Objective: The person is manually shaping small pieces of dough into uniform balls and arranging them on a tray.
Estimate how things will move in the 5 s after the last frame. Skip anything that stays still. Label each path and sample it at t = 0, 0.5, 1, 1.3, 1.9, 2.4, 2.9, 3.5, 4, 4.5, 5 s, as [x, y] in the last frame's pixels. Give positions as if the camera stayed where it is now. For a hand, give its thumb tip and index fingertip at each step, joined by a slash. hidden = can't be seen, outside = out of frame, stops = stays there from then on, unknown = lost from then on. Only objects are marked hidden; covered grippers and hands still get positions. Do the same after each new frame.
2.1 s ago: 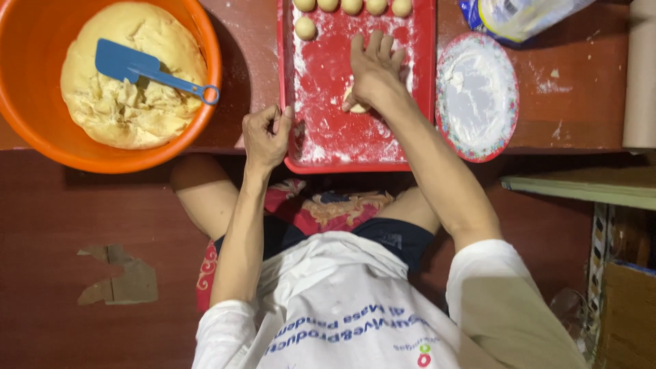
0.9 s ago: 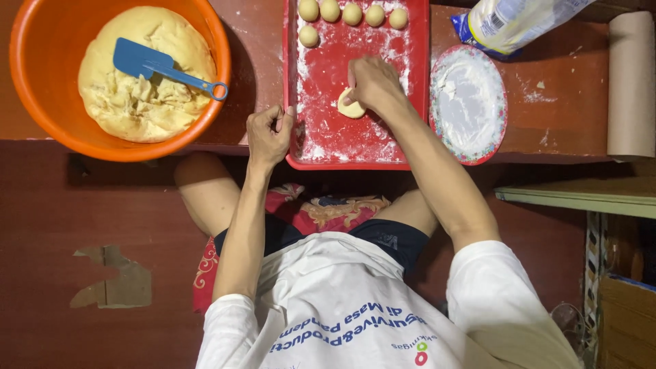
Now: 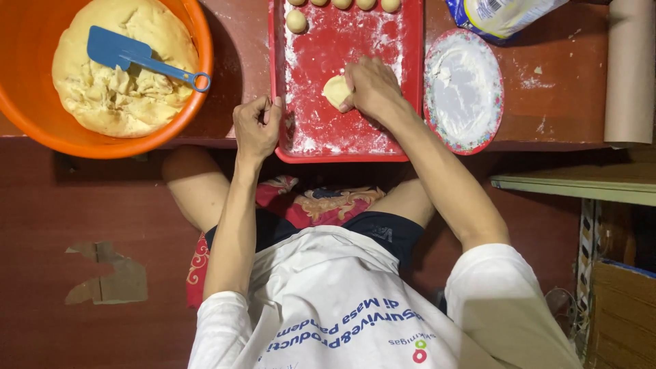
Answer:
left hand: [277, 100]/[268, 125] [278, 101]/[266, 125] [288, 101]/[280, 101] [362, 154]/[343, 105] [358, 163]/[336, 105] [359, 165]/[337, 106] [360, 165]/[341, 108] [363, 166]/[342, 113] [363, 163]/[341, 116] [363, 161]/[342, 116] [364, 159]/[338, 136]
right hand: [341, 109]/[355, 92] [344, 104]/[362, 78] [346, 101]/[358, 88] [364, 94]/[360, 92] [347, 87]/[365, 68] [340, 87]/[375, 31] [341, 72]/[374, 2] [334, 62]/[361, 5] [323, 53]/[349, 12] [324, 68]/[331, 62] [318, 89]/[321, 11]

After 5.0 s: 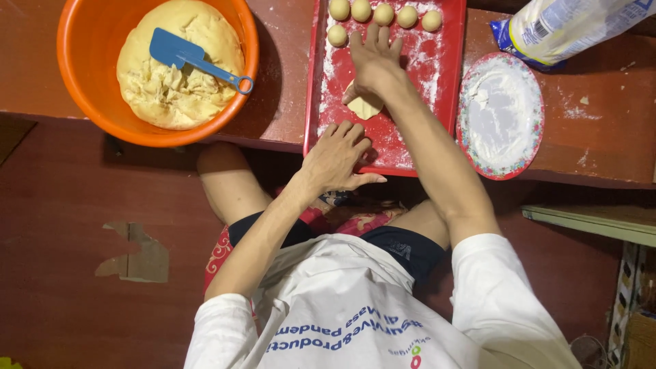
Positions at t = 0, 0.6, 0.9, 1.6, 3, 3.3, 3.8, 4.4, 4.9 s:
flattened pale dough disc: [364, 100] [346, 90] [350, 92] [387, 97] [383, 105] [381, 103] [386, 101] [383, 94] [379, 95]
left hand: [385, 180]/[361, 153] [384, 180]/[360, 154] [384, 178]/[360, 155] [382, 180]/[358, 159] [397, 170]/[392, 111] [398, 165]/[390, 112] [362, 179]/[357, 122] [364, 181]/[356, 127] [367, 179]/[348, 113]
right hand: [346, 105]/[358, 30] [345, 105]/[352, 41] [365, 98]/[370, 73] [361, 133]/[375, 97] [421, 128]/[421, 95] [397, 138]/[393, 99] [391, 127]/[395, 94] [361, 119]/[371, 94] [356, 109]/[363, 90]

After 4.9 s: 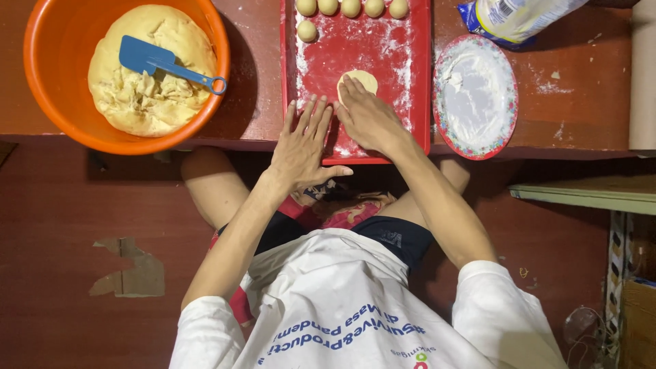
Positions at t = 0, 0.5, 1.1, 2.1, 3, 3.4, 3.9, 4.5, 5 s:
flattened pale dough disc: [357, 89] [357, 88] [362, 71] [363, 102] [324, 92] [312, 92] [298, 90] [291, 93] [317, 102]
left hand: [352, 174]/[328, 110] [351, 173]/[328, 106] [352, 171]/[329, 106] [356, 111]/[350, 88] [300, 81]/[306, 80] [291, 84]/[291, 82] [275, 87]/[274, 80] [277, 94]/[268, 86] [315, 89]/[320, 78]
right hand: [335, 105]/[342, 86] [334, 101]/[345, 74] [333, 88]/[351, 54] [378, 106]/[365, 74] [416, 69]/[419, 47] [469, 108]/[445, 72] [460, 109]/[450, 103] [366, 82]/[363, 75] [374, 81]/[359, 70]

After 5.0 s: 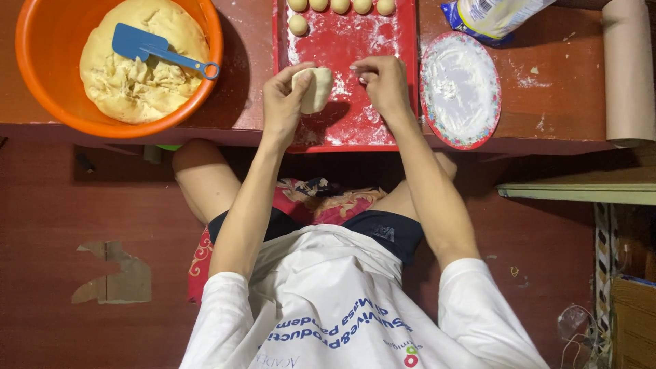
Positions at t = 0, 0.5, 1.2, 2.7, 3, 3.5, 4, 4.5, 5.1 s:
flattened pale dough disc: [314, 89] [339, 87] [337, 92] [338, 85] [343, 99] [336, 94] [342, 88] [333, 93] [335, 98]
left hand: [312, 75]/[316, 66] [332, 83]/[329, 73] [335, 87]/[326, 68] [325, 77]/[326, 74] [340, 94]/[335, 89] [333, 85]/[326, 77] [325, 83]/[319, 72] [329, 84]/[325, 73] [324, 81]/[324, 77]
right hand: [367, 74]/[353, 63] [354, 86]/[354, 74] [348, 80]/[346, 70] [349, 82]/[351, 77] [341, 86]/[340, 76] [348, 95]/[353, 75] [355, 83]/[362, 57] [339, 97]/[344, 83] [332, 98]/[337, 79]

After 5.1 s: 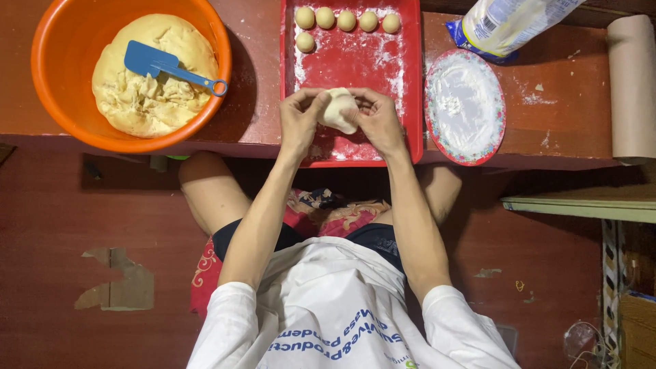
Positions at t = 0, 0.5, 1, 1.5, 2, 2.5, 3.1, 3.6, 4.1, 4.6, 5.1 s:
left hand: [329, 93]/[329, 89] [326, 96]/[324, 91] [338, 103]/[340, 100] [348, 111]/[344, 106] [325, 95]/[330, 92] [339, 111]/[329, 103] [342, 108]/[340, 103] [334, 104]/[333, 97] [330, 103]/[331, 91] [321, 97]/[330, 90] [331, 105]/[322, 103]
right hand: [337, 110]/[342, 91] [340, 117]/[348, 88] [350, 104]/[351, 94] [345, 106]/[345, 100] [339, 121]/[348, 89] [348, 104]/[348, 95] [346, 104]/[348, 98] [360, 98]/[368, 76] [350, 110]/[361, 78] [354, 99]/[341, 105] [359, 96]/[357, 88]

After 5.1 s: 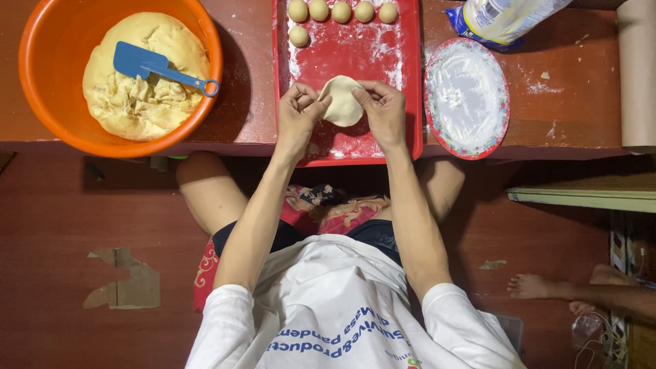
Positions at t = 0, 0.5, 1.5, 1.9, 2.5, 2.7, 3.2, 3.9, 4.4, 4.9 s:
left hand: [326, 99]/[317, 96] [322, 92]/[321, 88] [327, 98]/[316, 80] [325, 98]/[316, 82] [336, 105]/[330, 87] [337, 105]/[327, 85] [336, 99]/[326, 84] [330, 93]/[329, 92] [340, 104]/[338, 101] [334, 102]/[329, 92]
right hand: [355, 89]/[353, 80] [347, 91]/[345, 86] [341, 107]/[349, 82] [355, 92]/[359, 85] [355, 92]/[356, 84] [345, 104]/[352, 87] [350, 90]/[349, 82] [344, 100]/[346, 82] [342, 103]/[348, 79] [351, 95]/[359, 72]

